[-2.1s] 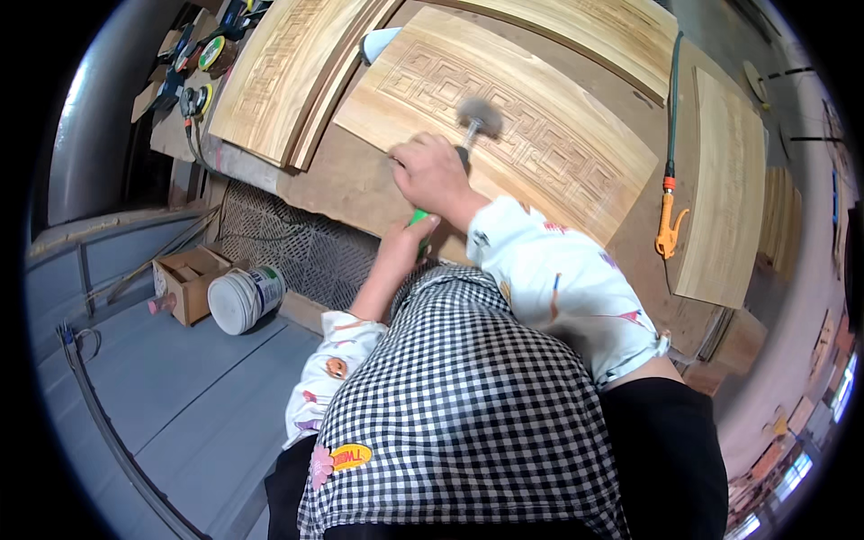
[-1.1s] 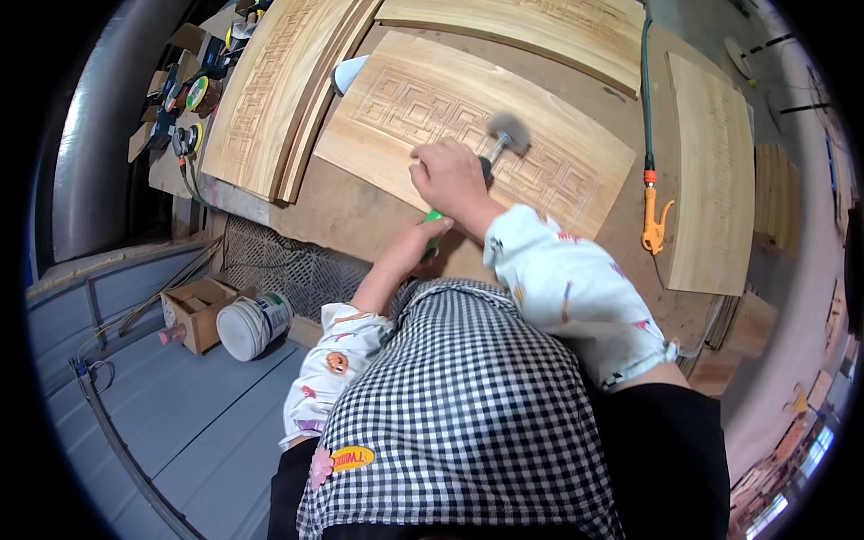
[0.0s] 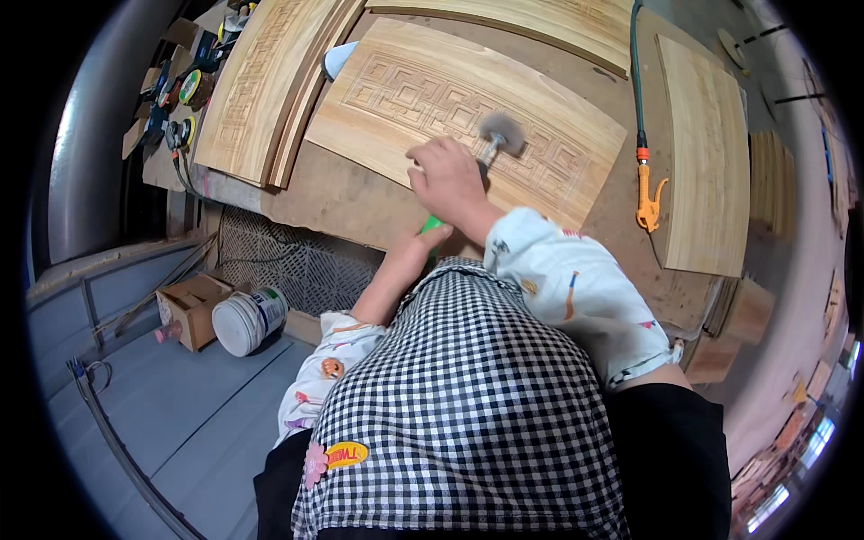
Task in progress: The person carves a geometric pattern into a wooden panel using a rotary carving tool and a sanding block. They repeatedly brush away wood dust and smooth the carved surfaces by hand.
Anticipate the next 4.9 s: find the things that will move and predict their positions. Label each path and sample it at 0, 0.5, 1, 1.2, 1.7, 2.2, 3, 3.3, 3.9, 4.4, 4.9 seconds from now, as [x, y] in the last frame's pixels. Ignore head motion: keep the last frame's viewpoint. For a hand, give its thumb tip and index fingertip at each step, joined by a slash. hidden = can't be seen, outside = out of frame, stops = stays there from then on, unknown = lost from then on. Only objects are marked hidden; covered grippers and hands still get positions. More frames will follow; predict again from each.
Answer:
green rotary tool with brush head: [459, 193] [436, 210] [474, 212] [494, 228] [530, 187] [524, 191] [494, 198] [484, 213] [452, 202] [281, 175] [239, 91]
left hand: [445, 225]/[447, 235] [431, 249]/[432, 255] [456, 250]/[450, 248] [471, 253]/[463, 254] [512, 216]/[497, 227] [500, 222]/[489, 234] [477, 234]/[468, 243] [466, 251]/[460, 249] [438, 235]/[437, 227] [282, 199]/[286, 197] [240, 111]/[230, 107]
right hand: [412, 170]/[410, 158] [397, 197]/[394, 186] [438, 188]/[438, 173] [458, 188]/[461, 173] [496, 154]/[499, 141] [487, 158]/[489, 144] [458, 174]/[457, 164] [443, 190]/[444, 176] [433, 175]/[436, 156] [467, 156]/[504, 124] [443, 192]/[474, 157]

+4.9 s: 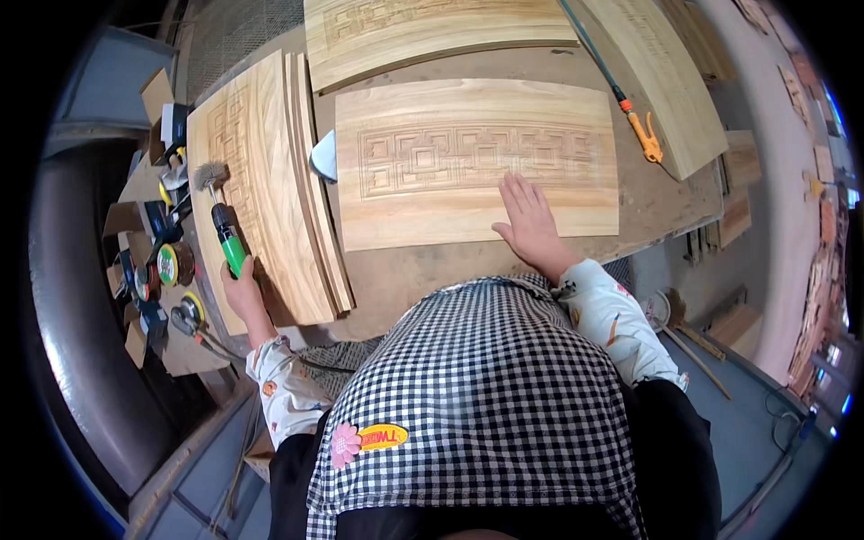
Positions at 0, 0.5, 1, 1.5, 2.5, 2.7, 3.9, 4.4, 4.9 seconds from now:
carved wooden panel: [478, 157] [479, 163] [484, 175] [532, 133] [493, 101] [483, 110] [467, 134] [558, 122] [684, 93]
left hand: [244, 258]/[228, 260] [246, 262]/[227, 260] [390, 244]/[411, 250] [400, 224]/[415, 214] [330, 269]/[309, 234] [330, 300]/[317, 255] [364, 352]/[347, 281] [419, 170]/[421, 161] [621, 76]/[616, 73]
right hand: [496, 225]/[506, 182] [582, 210]/[612, 208] [603, 216]/[589, 215] [688, 213]/[685, 180] [718, 225]/[712, 180] [720, 217]/[706, 176] [690, 216]/[667, 190] [664, 257]/[652, 236] [708, 207]/[703, 196]

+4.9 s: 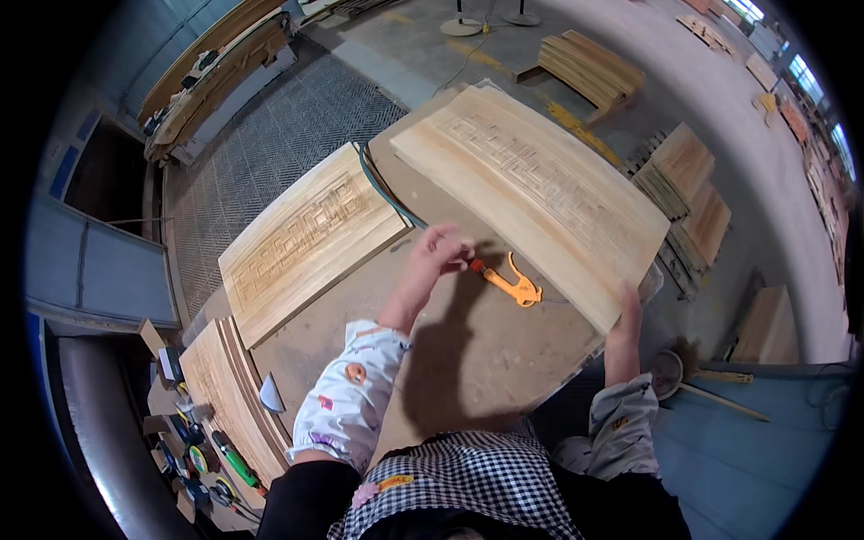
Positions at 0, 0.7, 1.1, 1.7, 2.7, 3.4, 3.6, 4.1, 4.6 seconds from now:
carved wooden panel: [540, 192] [530, 175] stops
carved wooden panel with darker grain: [311, 236] [311, 236] [311, 236] [311, 236] [311, 236] [311, 236] [311, 236] [311, 236] [284, 249]
left hand: [453, 240]/[456, 232] [361, 392]/[344, 379] [360, 393]/[343, 381] [359, 391]/[343, 379] [364, 406]/[354, 390] [385, 425]/[375, 413] [386, 423]/[377, 411] [343, 406]/[334, 396] [274, 331]/[256, 327]
right hand: [624, 285]/[619, 271] [536, 207]/[566, 173] [538, 189]/[564, 169] [535, 248]/[546, 221] [501, 387]/[469, 366] outside outside [411, 289]/[407, 289] [414, 218]/[432, 200]

